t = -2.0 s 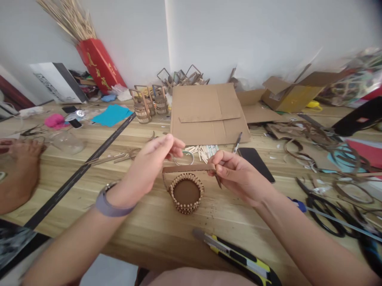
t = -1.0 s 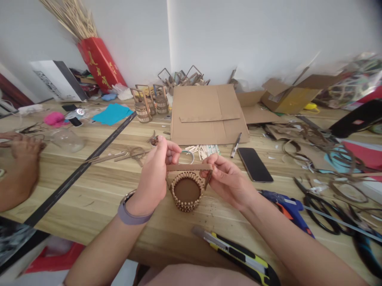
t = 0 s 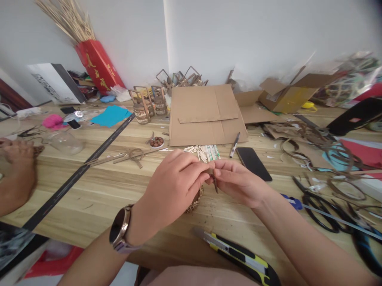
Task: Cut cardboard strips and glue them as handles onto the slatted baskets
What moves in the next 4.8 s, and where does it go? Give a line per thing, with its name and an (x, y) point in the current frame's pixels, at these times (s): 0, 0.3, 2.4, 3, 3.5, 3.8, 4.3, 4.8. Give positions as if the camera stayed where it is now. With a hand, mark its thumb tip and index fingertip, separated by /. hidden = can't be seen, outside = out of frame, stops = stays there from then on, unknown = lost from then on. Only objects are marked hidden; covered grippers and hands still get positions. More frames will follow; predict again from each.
long bent cardboard handle strip: (211, 170) (211, 171) (203, 166) (205, 167) (206, 169) (206, 168) (206, 168) (201, 166)
short cardboard strip: (133, 156) (133, 156) (133, 156) (144, 150) (141, 149) (140, 144) (118, 121) (200, 139)
curled cardboard strip: (137, 156) (137, 156) (137, 156) (135, 149) (135, 147) (142, 141) stops
right hand: (213, 171)/(210, 176) (211, 172)/(206, 178) (254, 159)/(241, 158) (246, 167)/(241, 169) (243, 170)/(241, 171) (240, 172)/(238, 173) (233, 174)/(230, 175) (195, 145)/(192, 148)

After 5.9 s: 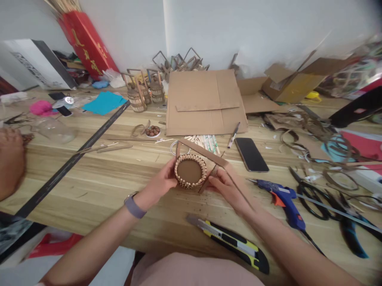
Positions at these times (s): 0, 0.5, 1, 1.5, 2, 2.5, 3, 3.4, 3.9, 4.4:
round slatted basket tray: (190, 171) (190, 169) (191, 166) (191, 164) (191, 164) (191, 163) (190, 164) (149, 182) (141, 174) (141, 174)
slatted basket with handle: (190, 187) (188, 174) stops
long bent cardboard handle strip: (210, 156) (213, 142) (213, 142) (213, 142) (207, 149) stops
short cardboard strip: (209, 176) (227, 184) (204, 182) (201, 174) (201, 173) (201, 175) (202, 176) (203, 179) (200, 179) (198, 177)
left hand: (179, 185)/(186, 157) (168, 175)/(175, 162) (206, 188)/(201, 172) (202, 176)/(203, 174) (202, 177)/(203, 175) (199, 181)/(205, 176) (194, 180)/(202, 172) (152, 193)/(167, 185) (172, 167)/(172, 159) (180, 155)/(180, 162)
right hand: (205, 177)/(199, 172) (216, 186)/(217, 184) (205, 188)/(204, 171) (210, 182)/(208, 171) (221, 187)/(225, 193) (206, 178)/(206, 180) (206, 176)/(209, 182) (207, 176)/(212, 182) (202, 176)/(208, 182) (202, 174)/(206, 181)

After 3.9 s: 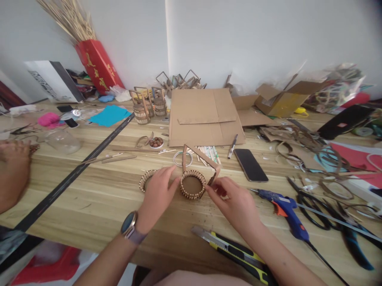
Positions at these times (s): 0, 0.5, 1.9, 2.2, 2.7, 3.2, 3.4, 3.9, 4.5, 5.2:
left hand: (178, 176)/(177, 169) (185, 165)/(184, 173) (208, 184)/(213, 182) (208, 187)/(214, 186) (212, 189)/(213, 192) (190, 152)/(186, 142) (189, 149)/(192, 148) (187, 150)/(189, 150) (208, 186)/(210, 183) (206, 184)/(210, 183)
right hand: (207, 185)/(212, 192) (207, 183)/(210, 190) (212, 189)/(212, 194) (212, 188)/(211, 194) (211, 189)/(213, 200) (206, 188)/(209, 195) stops

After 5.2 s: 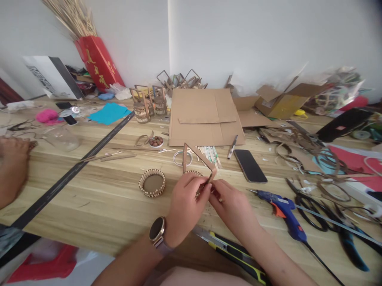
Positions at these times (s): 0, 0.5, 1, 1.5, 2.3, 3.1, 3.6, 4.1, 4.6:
long bent cardboard handle strip: (205, 160) (205, 161) (205, 162) (205, 162) (209, 162) (219, 162) stops
short cardboard strip: (207, 183) (207, 185) (204, 190) stops
left hand: (207, 184)/(210, 183) (208, 185)/(212, 183) (209, 187)/(213, 185) (205, 192)/(216, 185) (206, 190)/(214, 186) (205, 193)/(209, 188) (206, 192)/(210, 186) stops
right hand: (208, 189)/(208, 193) (215, 183)/(210, 180) (212, 182)/(214, 188) (213, 181)/(216, 187) (218, 183)/(219, 186) (273, 205)/(270, 209) (275, 217)/(272, 221) (298, 217)/(296, 221) (306, 204)/(312, 208)

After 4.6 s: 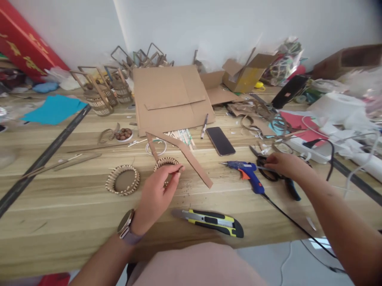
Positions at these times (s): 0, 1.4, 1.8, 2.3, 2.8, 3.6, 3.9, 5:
long bent cardboard handle strip: (178, 143) (178, 143) (178, 143) (181, 141) (150, 114) (122, 107) stops
short cardboard strip: (173, 176) (176, 175) (174, 169) (120, 218) hidden hidden hidden hidden
blue hot glue gun: (247, 171) (246, 169) (246, 177) (217, 177) (208, 173) stops
left hand: (178, 173)/(182, 169) (177, 174)/(183, 170) (173, 172)/(177, 168) (166, 183)/(168, 172) (174, 183)/(169, 185) (176, 182)/(165, 184) (175, 182)/(165, 184) (176, 184)/(169, 186)
right hand: (264, 164)/(268, 165) (247, 180)/(254, 180) (244, 192)/(244, 186) (211, 191)/(212, 192) (202, 185)/(206, 189) (203, 185)/(208, 187) stops

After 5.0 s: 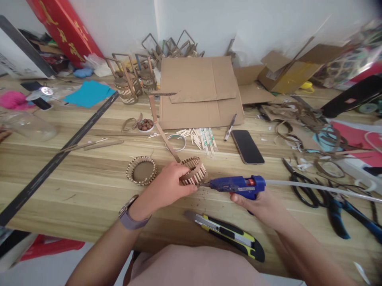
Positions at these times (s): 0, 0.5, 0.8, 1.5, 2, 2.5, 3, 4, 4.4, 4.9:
long bent cardboard handle strip: (153, 96) (149, 96) (152, 96) (146, 87) (144, 86) (146, 83) (148, 83) (154, 86) stops
blue hot glue gun: (242, 186) (242, 184) (241, 184) (244, 182) (248, 179) (245, 180) (243, 181) (244, 192) (247, 192) (250, 191)
right hand: (226, 194)/(228, 195) (230, 192)/(233, 196) (232, 194)/(234, 199) (237, 189)/(250, 207) (235, 187)/(245, 201) (232, 189)/(243, 202) (230, 191)/(241, 203) (228, 198)/(224, 194) (230, 197)/(228, 195) (233, 197)/(232, 196)

